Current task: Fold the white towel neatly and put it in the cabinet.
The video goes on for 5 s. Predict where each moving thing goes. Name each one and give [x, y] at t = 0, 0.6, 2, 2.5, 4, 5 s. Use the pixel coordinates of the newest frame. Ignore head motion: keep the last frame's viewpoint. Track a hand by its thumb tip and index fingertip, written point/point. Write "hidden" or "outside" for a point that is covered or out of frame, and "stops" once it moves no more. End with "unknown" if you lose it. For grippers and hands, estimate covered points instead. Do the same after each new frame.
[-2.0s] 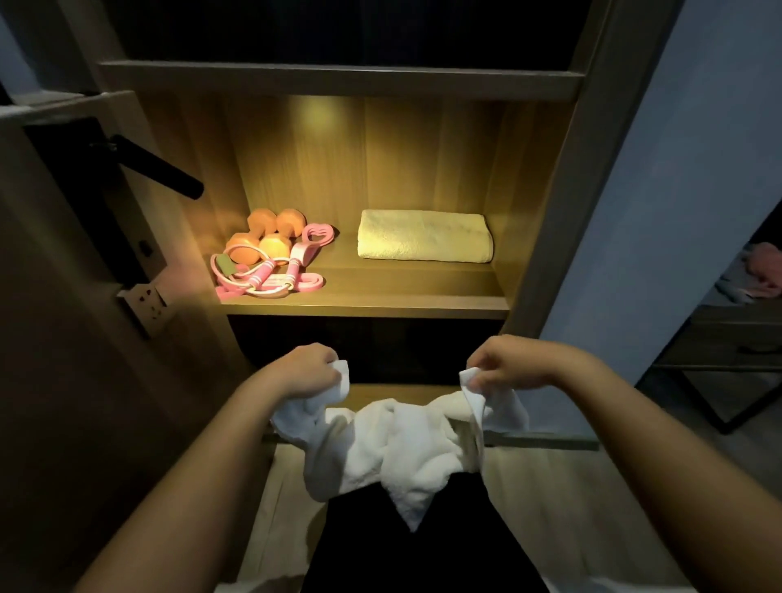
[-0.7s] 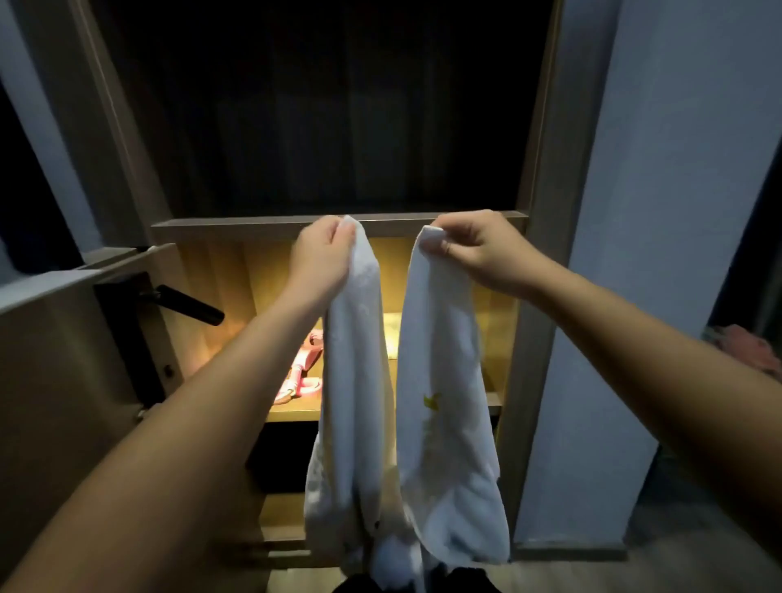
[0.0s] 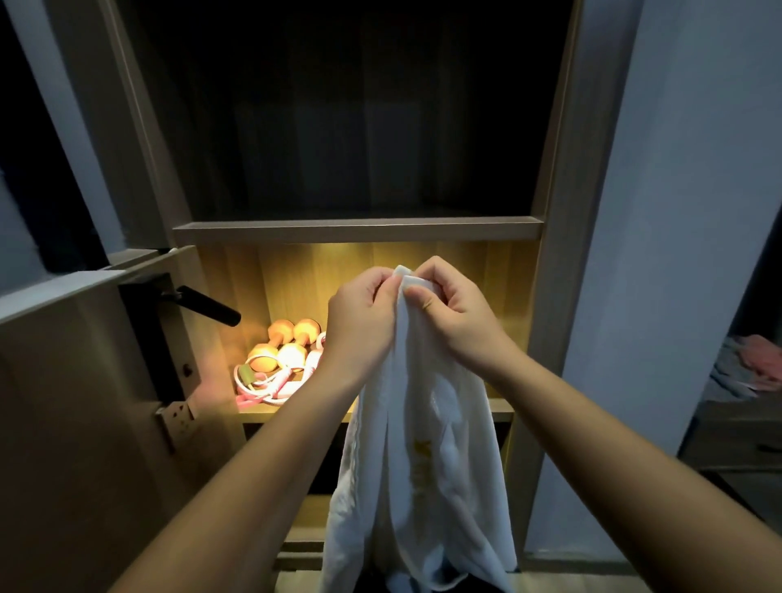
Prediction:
white hotel towel: [415, 446] [420, 453] [453, 383] [472, 371] [443, 381] outside
left hand: [396, 268]/[411, 279] [404, 293]/[411, 302] [424, 309]/[418, 299] [424, 310]/[427, 332] [384, 200]/[382, 221] [437, 572]/[436, 592]
right hand: [404, 285]/[406, 291] [414, 293]/[411, 289] [450, 180]/[448, 186] [490, 174]/[487, 185] [591, 125]/[588, 159] outside/[436, 566]

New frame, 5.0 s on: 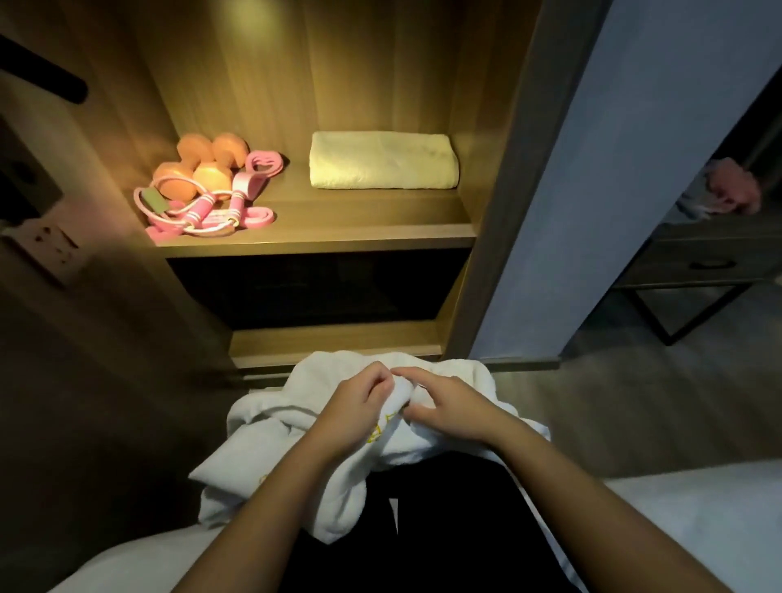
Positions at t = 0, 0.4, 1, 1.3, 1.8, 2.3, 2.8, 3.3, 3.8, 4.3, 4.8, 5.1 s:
white hotel towel: [360, 434] [350, 422] [357, 444] [347, 438] [353, 436] [344, 439] [350, 439] [340, 440] [341, 438] [351, 435] [360, 443] [364, 441]
left hand: [390, 380]/[388, 396] [352, 418]/[337, 413] [397, 388]/[383, 415] [393, 401]/[385, 426] [317, 443]/[312, 432] [283, 475]/[289, 460] [298, 417]/[302, 433] [277, 480]/[275, 481] [265, 456]/[269, 459] [352, 392]/[352, 401] [363, 414]/[349, 420] [334, 417]/[323, 412]
right hand: [403, 408]/[390, 375] [407, 401]/[405, 397] [453, 383]/[448, 376] [431, 384]/[421, 363] [399, 428]/[386, 411] [397, 426]/[384, 412] [396, 424]/[387, 410] [393, 420]/[386, 407] [395, 420]/[389, 406] [400, 393]/[388, 381] [368, 416]/[379, 412] [374, 414]/[388, 412]

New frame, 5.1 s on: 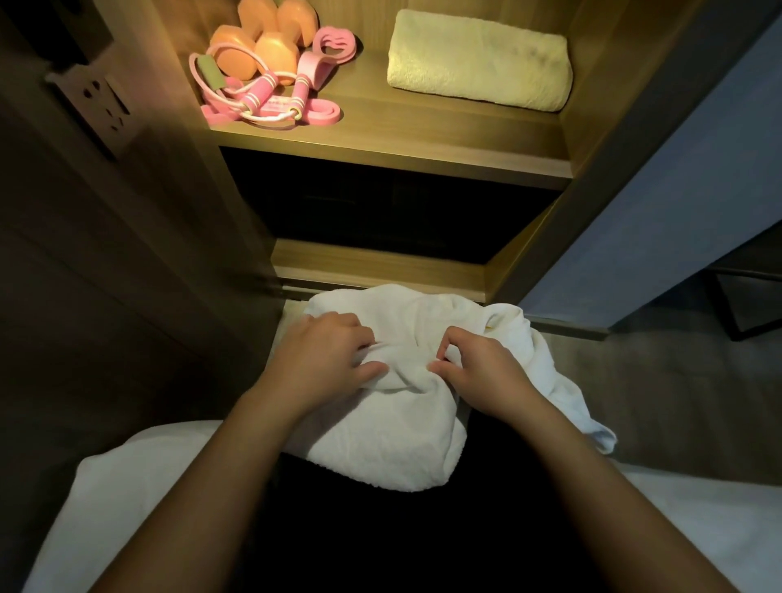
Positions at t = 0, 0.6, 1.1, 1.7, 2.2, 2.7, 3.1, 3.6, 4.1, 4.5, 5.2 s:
left hand: [387, 356]/[373, 347] [349, 344]/[350, 342] [342, 343]/[339, 352] [342, 344]/[334, 337] [342, 336]/[338, 357] [342, 344]/[334, 365] [350, 344]/[348, 358] [500, 378]/[512, 356] [503, 373]/[512, 373] [509, 376]/[501, 359] [508, 382]/[510, 375]
right hand: [426, 359]/[442, 361] [430, 354]/[444, 358] [429, 354]/[445, 358] [428, 354]/[445, 358] [472, 367]/[486, 359] [482, 373]/[492, 382] [489, 371]/[501, 386] [499, 389]/[512, 390] [523, 373]/[518, 377] [514, 383]/[520, 388] [512, 384]/[512, 393]

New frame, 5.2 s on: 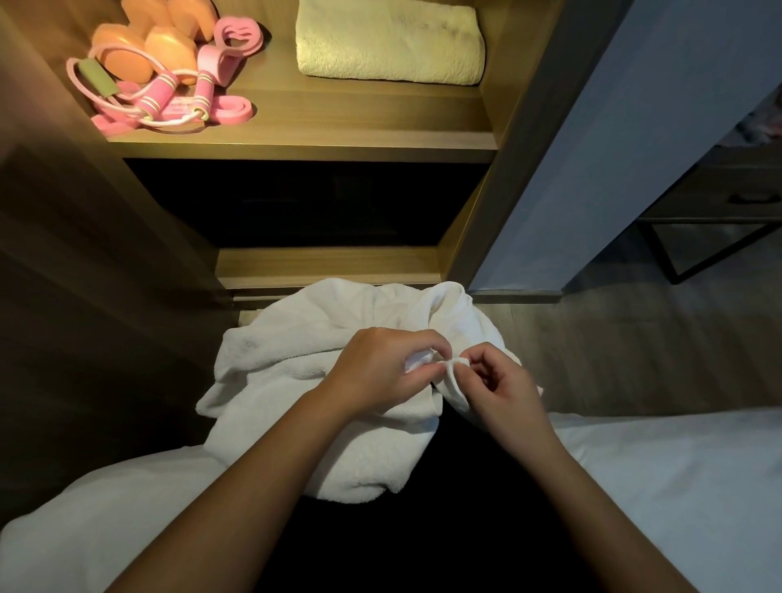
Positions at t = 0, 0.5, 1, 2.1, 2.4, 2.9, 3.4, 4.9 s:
white hotel towel: [342, 381] [340, 381] [339, 381] [360, 355] [368, 209] [348, 90] [336, 178] [352, 201]
left hand: [447, 362]/[450, 354] [451, 369]/[449, 366] [446, 364]/[437, 366] [297, 230]/[302, 237] outside outside outside outside
right hand: [452, 363]/[453, 372] [456, 366]/[452, 373] [461, 365]/[460, 382] [492, 261]/[497, 272] [728, 26]/[708, 49] outside outside outside

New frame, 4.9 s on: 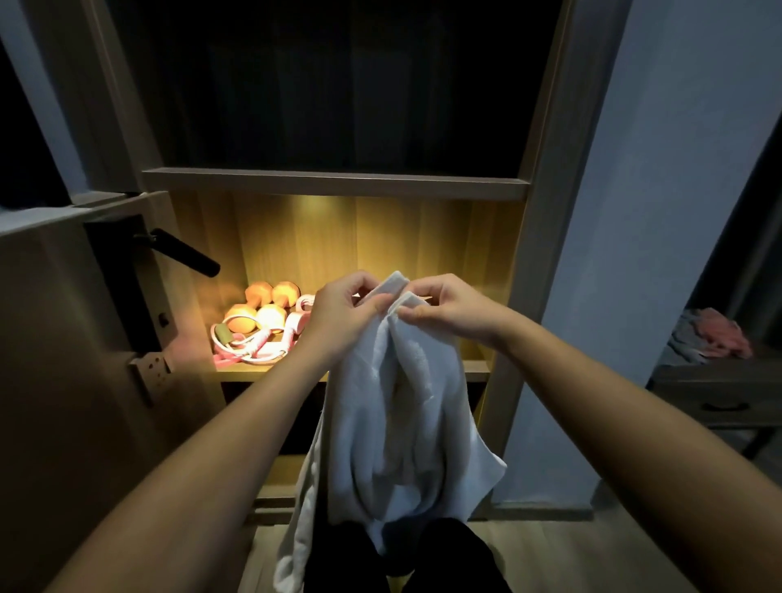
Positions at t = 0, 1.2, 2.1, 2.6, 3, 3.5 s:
white hotel towel: [397, 416] [414, 433] [418, 439] [413, 430] [411, 430] [409, 439]
left hand: [391, 292]/[387, 299] [217, 457]/[221, 460] [218, 468]/[226, 456] [329, 351]/[333, 352] [389, 310]/[395, 318] [292, 292]/[289, 297]
right hand: [396, 308]/[390, 312] [527, 264]/[526, 269] [547, 290]/[548, 295] [407, 295]/[413, 306] [396, 324]/[399, 331] [490, 302]/[488, 313]

